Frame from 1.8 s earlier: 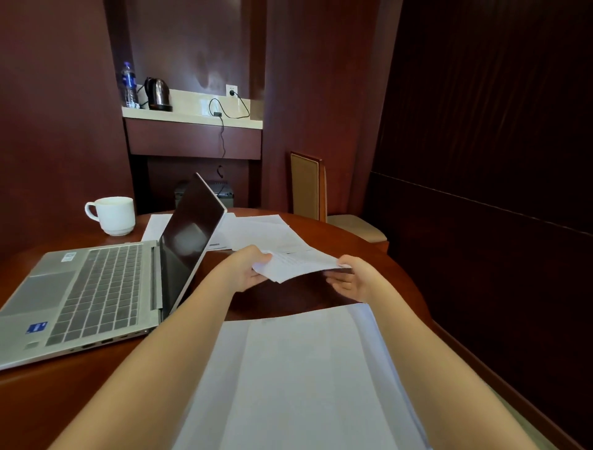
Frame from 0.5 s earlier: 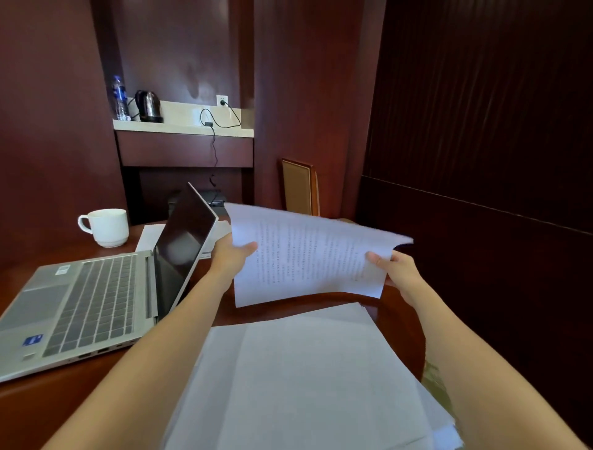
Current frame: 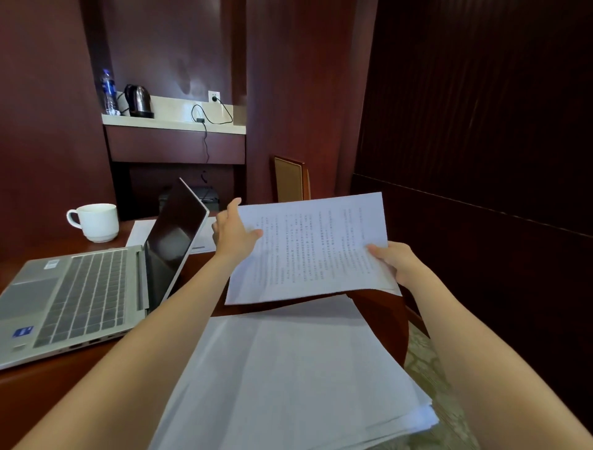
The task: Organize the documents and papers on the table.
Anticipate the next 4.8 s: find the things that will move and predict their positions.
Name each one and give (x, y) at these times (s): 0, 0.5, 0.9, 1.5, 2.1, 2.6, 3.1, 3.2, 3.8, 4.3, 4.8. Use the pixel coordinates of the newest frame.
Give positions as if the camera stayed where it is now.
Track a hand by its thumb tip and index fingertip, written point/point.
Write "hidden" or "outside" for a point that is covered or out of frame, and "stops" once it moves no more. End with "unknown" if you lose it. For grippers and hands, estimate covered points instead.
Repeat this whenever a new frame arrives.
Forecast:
printed text pages: (310, 249) (295, 293) (290, 346) (280, 370) stops
blank white sheets: (248, 235) (248, 235) (248, 235) (248, 235) (248, 235) (248, 235) (261, 227) (261, 227) (261, 236) (260, 245) (276, 247)
left hand: (259, 229)/(236, 198) (283, 243)/(284, 231) (281, 288)/(288, 292) (274, 295)/(282, 292) (258, 278)/(245, 270) (261, 261)/(253, 255) (270, 258)/(259, 248) (271, 261)/(261, 251) (280, 281)/(277, 269) (279, 288)/(275, 274) (250, 279)/(267, 274)
right hand: (366, 247)/(365, 244) (358, 280)/(346, 279) (353, 288)/(345, 287) (350, 287)/(345, 284) (282, 287)/(283, 278) (267, 273)/(270, 261) (277, 259)/(293, 247) (282, 257)/(298, 247) (296, 257)/(298, 257) (300, 265)/(302, 261) (326, 272)/(328, 267)

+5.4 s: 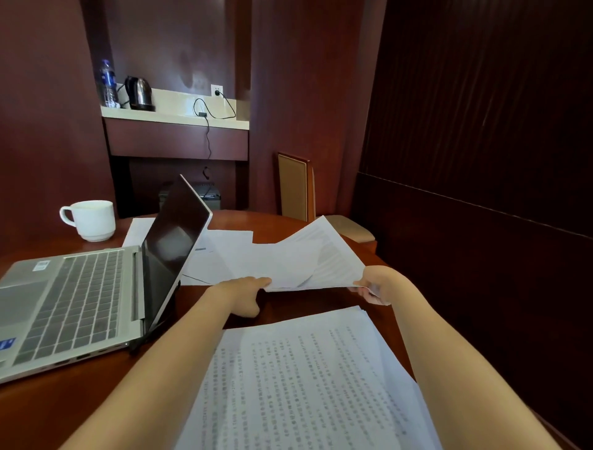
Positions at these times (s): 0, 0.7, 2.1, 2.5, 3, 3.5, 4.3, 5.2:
blank white sheets: (306, 262) (311, 279) (326, 226) (324, 218) (322, 269) (318, 369) (289, 385) (289, 385)
left hand: (253, 309)/(273, 279) (255, 285)/(268, 288) (293, 211)/(283, 199) (285, 207)/(280, 199) (291, 221)/(281, 182) (301, 292)/(297, 296) (269, 292)/(248, 281) (253, 283)/(244, 263)
right hand: (352, 276)/(349, 280) (356, 286)/(359, 283) (353, 241)/(356, 230) (365, 231)/(363, 227) (355, 255)/(357, 255) (328, 305)/(331, 307) (313, 286)/(307, 285) (252, 262)/(258, 263)

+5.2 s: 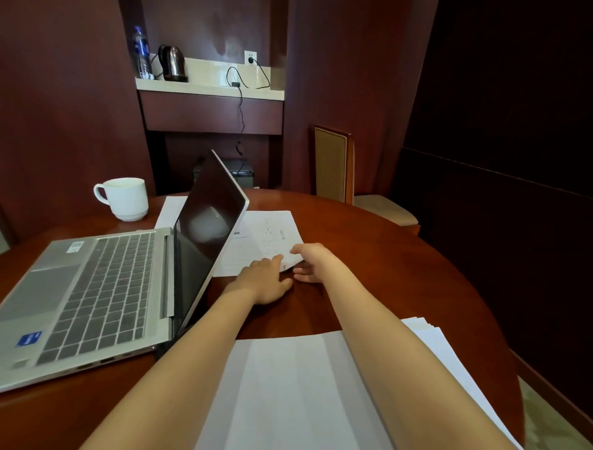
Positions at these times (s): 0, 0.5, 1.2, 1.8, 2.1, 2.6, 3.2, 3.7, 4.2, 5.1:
ledger form with title and grid: (258, 241) (279, 241) (336, 220) (379, 214) (365, 293) (336, 393) (306, 394) stops
left hand: (292, 277)/(282, 252) (308, 286)/(303, 262) (327, 222)/(325, 165) (385, 150)/(395, 97) (376, 198)/(379, 207) (331, 321)/(330, 327) (306, 288)/(286, 284) (272, 255)/(250, 247) (270, 243)/(242, 234) (267, 240)/(239, 236)
right hand: (292, 253)/(297, 253) (326, 265)/(330, 265) (422, 201)/(426, 220) (491, 179)/(511, 198) (454, 230)/(453, 238) (426, 328)/(439, 333) (371, 282)/(376, 283) (302, 282)/(307, 264) (301, 272)/(304, 257) (300, 268)/(303, 254)

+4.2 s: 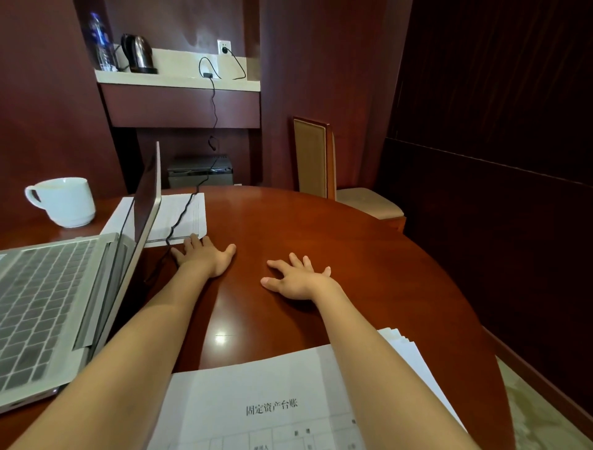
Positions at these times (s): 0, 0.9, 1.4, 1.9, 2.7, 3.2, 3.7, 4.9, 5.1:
spreadsheet pages with dark header: (171, 218) (171, 218) (168, 214) (175, 215) (190, 240) (176, 231) (189, 229) stops
silver laptop: (69, 295) (69, 295) (69, 295) (69, 295) (74, 306) (63, 303) (55, 302) (37, 306) (31, 309)
left hand: (232, 245)/(201, 237) (228, 242)/(197, 239) (172, 239)/(174, 238) (188, 235)/(192, 235) (199, 246)/(203, 252) (197, 242)/(208, 247) (189, 264)/(191, 255) (122, 280)/(120, 274) (121, 274)/(111, 286)
right hand: (262, 278)/(269, 260) (261, 274)/(267, 257) (259, 270)/(266, 254) (255, 268)/(263, 251) (134, 177)/(144, 190) (150, 185)/(151, 176) (218, 225)/(217, 239) (193, 263)/(200, 261) (191, 268)/(198, 268)

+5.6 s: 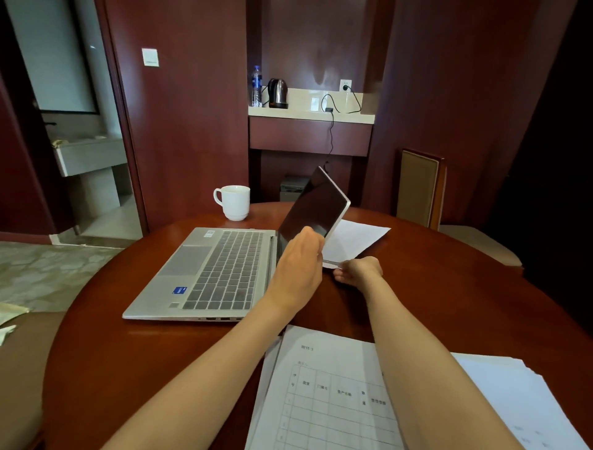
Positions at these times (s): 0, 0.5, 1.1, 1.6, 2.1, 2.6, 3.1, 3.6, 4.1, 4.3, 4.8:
spreadsheet pages with dark header: (350, 240) (367, 255) (410, 284) (453, 354) (417, 410) (401, 415) (402, 419) (387, 427) (391, 426) (400, 415) (398, 314)
thick stack of papers: (375, 408) (375, 408) (375, 408) (375, 408) (375, 408) (395, 397) (393, 394) (383, 390) (384, 388) (389, 375) (384, 274)
left hand: (312, 248)/(319, 249) (319, 257)/(324, 255) (393, 278)/(400, 273) (355, 322)/(366, 336) (256, 389)/(322, 400) (299, 388)/(297, 344) (284, 379)/(279, 337) (274, 422)/(270, 345) (278, 415)/(266, 341) (286, 398)/(260, 338) (265, 275)/(251, 247)
right hand: (341, 268)/(340, 268) (411, 270)/(406, 274) (431, 280)/(418, 279) (544, 328)/(499, 334) (521, 395)/(546, 384) (508, 413)/(525, 378) (516, 427)/(534, 390) (503, 433)/(513, 373) (500, 442)/(533, 404) (509, 406)/(546, 400) (567, 306)/(585, 267)

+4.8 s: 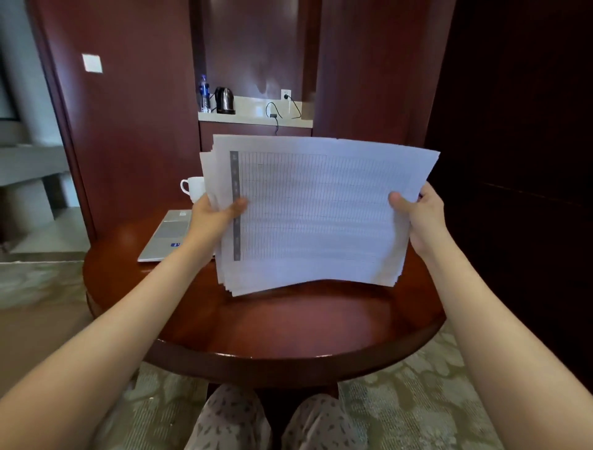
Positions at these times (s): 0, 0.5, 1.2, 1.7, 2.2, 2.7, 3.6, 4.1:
spreadsheet pages with dark header: (317, 212) (305, 228) (311, 230) (325, 183) (315, 195) (305, 198) (300, 194) (299, 231)
thick stack of papers: (317, 215) (304, 227) (310, 228) (324, 181) (314, 190) (305, 190) (300, 192) (298, 226)
left hand: (246, 195)/(234, 186) (250, 204)/(235, 188) (253, 208)/(239, 194) (289, 181)/(277, 177) (281, 168)/(269, 153) (286, 142)/(272, 137) (239, 190)/(241, 186) (239, 210)/(230, 204)
right hand: (387, 196)/(394, 179) (354, 213)/(362, 200) (367, 207)/(374, 200) (381, 215)/(370, 213) (345, 202)/(350, 190) (339, 164)/(342, 157) (351, 212)/(360, 205) (356, 212)/(365, 199)

